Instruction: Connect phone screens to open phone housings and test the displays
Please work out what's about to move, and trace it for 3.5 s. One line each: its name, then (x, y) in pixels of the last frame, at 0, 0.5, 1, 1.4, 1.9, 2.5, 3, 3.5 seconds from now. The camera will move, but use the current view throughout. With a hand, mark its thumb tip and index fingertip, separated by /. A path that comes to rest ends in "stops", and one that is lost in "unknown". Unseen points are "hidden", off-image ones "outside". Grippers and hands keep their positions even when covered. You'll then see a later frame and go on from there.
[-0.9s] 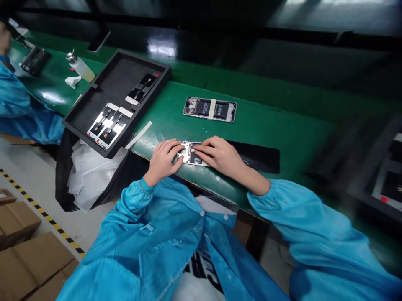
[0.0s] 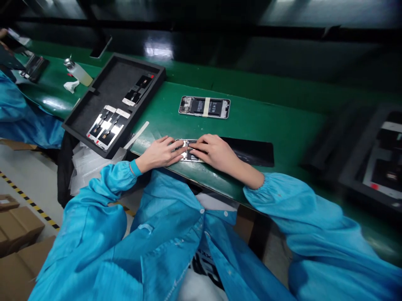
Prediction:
black phone screen with flex cable: (247, 152) (238, 151) (229, 154) (234, 154) (236, 153) (236, 153) (229, 154) (231, 156)
left hand: (181, 157)/(188, 148) (194, 164)/(202, 139) (207, 172)/(215, 136) (209, 165)/(218, 137) (203, 163)/(208, 138) (204, 164)/(207, 140) (202, 166)/(206, 138) (193, 161)/(203, 142)
right hand: (190, 152)/(187, 146) (232, 164)/(231, 137) (225, 169)/(225, 138) (241, 157)/(237, 133) (275, 146)/(261, 127) (283, 139)/(261, 130) (269, 135)/(248, 135) (231, 170)/(231, 138)

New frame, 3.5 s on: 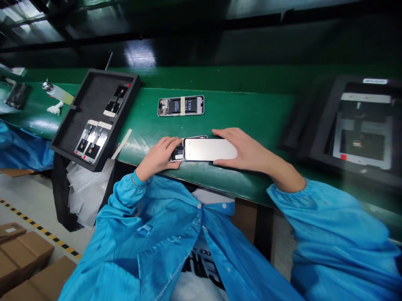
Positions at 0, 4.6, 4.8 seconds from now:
black phone screen with flex cable: hidden (181, 185) (192, 181)
right hand: (213, 163)/(209, 132) (202, 185)/(176, 156) (206, 175)/(180, 158)

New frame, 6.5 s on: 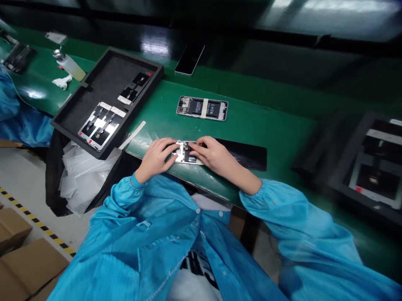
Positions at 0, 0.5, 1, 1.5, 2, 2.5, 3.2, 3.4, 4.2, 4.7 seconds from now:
black phone screen with flex cable: (242, 155) (241, 155) (240, 156) (235, 152) (233, 155) (234, 156) (244, 155) (244, 156) (229, 156) (232, 158)
left hand: (177, 155)/(180, 146) (178, 158)/(184, 150) (181, 160)/(186, 153) (184, 165)/(189, 140) (193, 166)/(202, 139) (212, 166)/(224, 139) (204, 165)/(212, 140) (204, 165)/(214, 140) (198, 167)/(205, 139) (191, 166)/(197, 141)
right hand: (191, 153)/(186, 147) (191, 154)/(187, 151) (190, 153)/(186, 151) (212, 160)/(215, 133) (231, 169)/(232, 140) (235, 165)/(246, 131) (288, 158)/(276, 133) (290, 158)/(275, 133) (263, 141)/(256, 140) (247, 151)/(248, 140)

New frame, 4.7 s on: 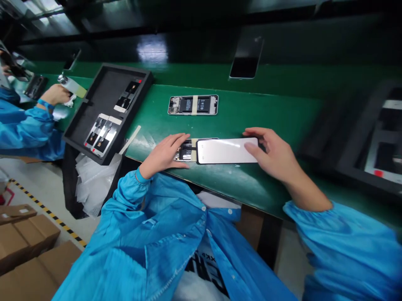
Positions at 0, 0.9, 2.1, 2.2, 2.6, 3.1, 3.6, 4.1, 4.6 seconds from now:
open phone housing with taped battery: (188, 150) (197, 148) (190, 152) stops
black phone screen with flex cable: (227, 151) (224, 160) (155, 132) (136, 123) (103, 139) (107, 137) stops
black phone screen with flex cable: (388, 144) (388, 144) (388, 144) (388, 144) (388, 144) outside outside (201, 199) (223, 170)
left hand: (188, 164)/(190, 139) (185, 158)/(186, 151) (153, 151)/(146, 109) (140, 144)/(131, 105) (104, 128)/(99, 125) (113, 134)/(102, 113) (128, 141)/(122, 126) (199, 166)/(218, 164) (185, 153)/(186, 154)
right hand: (241, 143)/(243, 132) (225, 165)/(224, 138) (167, 184)/(164, 139) (167, 184)/(164, 139) outside (367, 136)/outside outside (224, 174)/(209, 176) (229, 153)/(223, 157)

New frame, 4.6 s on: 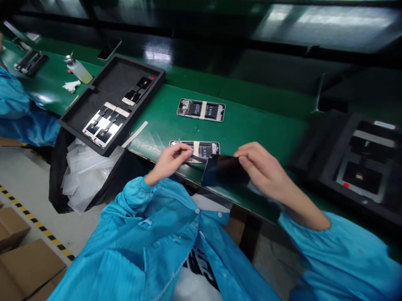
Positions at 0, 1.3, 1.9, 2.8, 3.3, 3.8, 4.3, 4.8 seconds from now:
black phone screen with flex cable: (229, 171) (238, 152) (238, 152) (238, 154) (230, 153) (231, 154) (232, 153) (237, 152)
left hand: (195, 152)/(194, 153) (175, 153)/(177, 145) (174, 156)/(180, 149) (174, 156)/(181, 150) (178, 159)/(185, 139) (189, 163)/(199, 140) (207, 171)/(213, 138) (213, 165)/(221, 139)
right hand: (237, 156)/(230, 159) (189, 152)/(185, 148) (189, 153)/(185, 150) (189, 153)/(183, 152) (215, 165)/(213, 135) (231, 166)/(234, 138) (230, 169)/(228, 149) (281, 145)/(268, 135)

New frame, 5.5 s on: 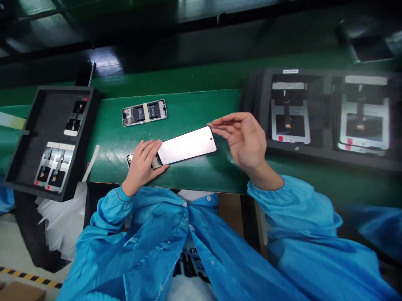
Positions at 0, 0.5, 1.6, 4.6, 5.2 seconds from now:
open phone housing with taped battery: (154, 159) (154, 157) (157, 154) (163, 154) (163, 154)
left hand: (167, 164)/(163, 141) (152, 169)/(150, 143) (146, 163)/(150, 154) (40, 185)/(30, 176) (42, 177)/(38, 170)
right hand: (247, 113)/(225, 120) (207, 125)/(211, 122) (183, 162)/(178, 135) unknown

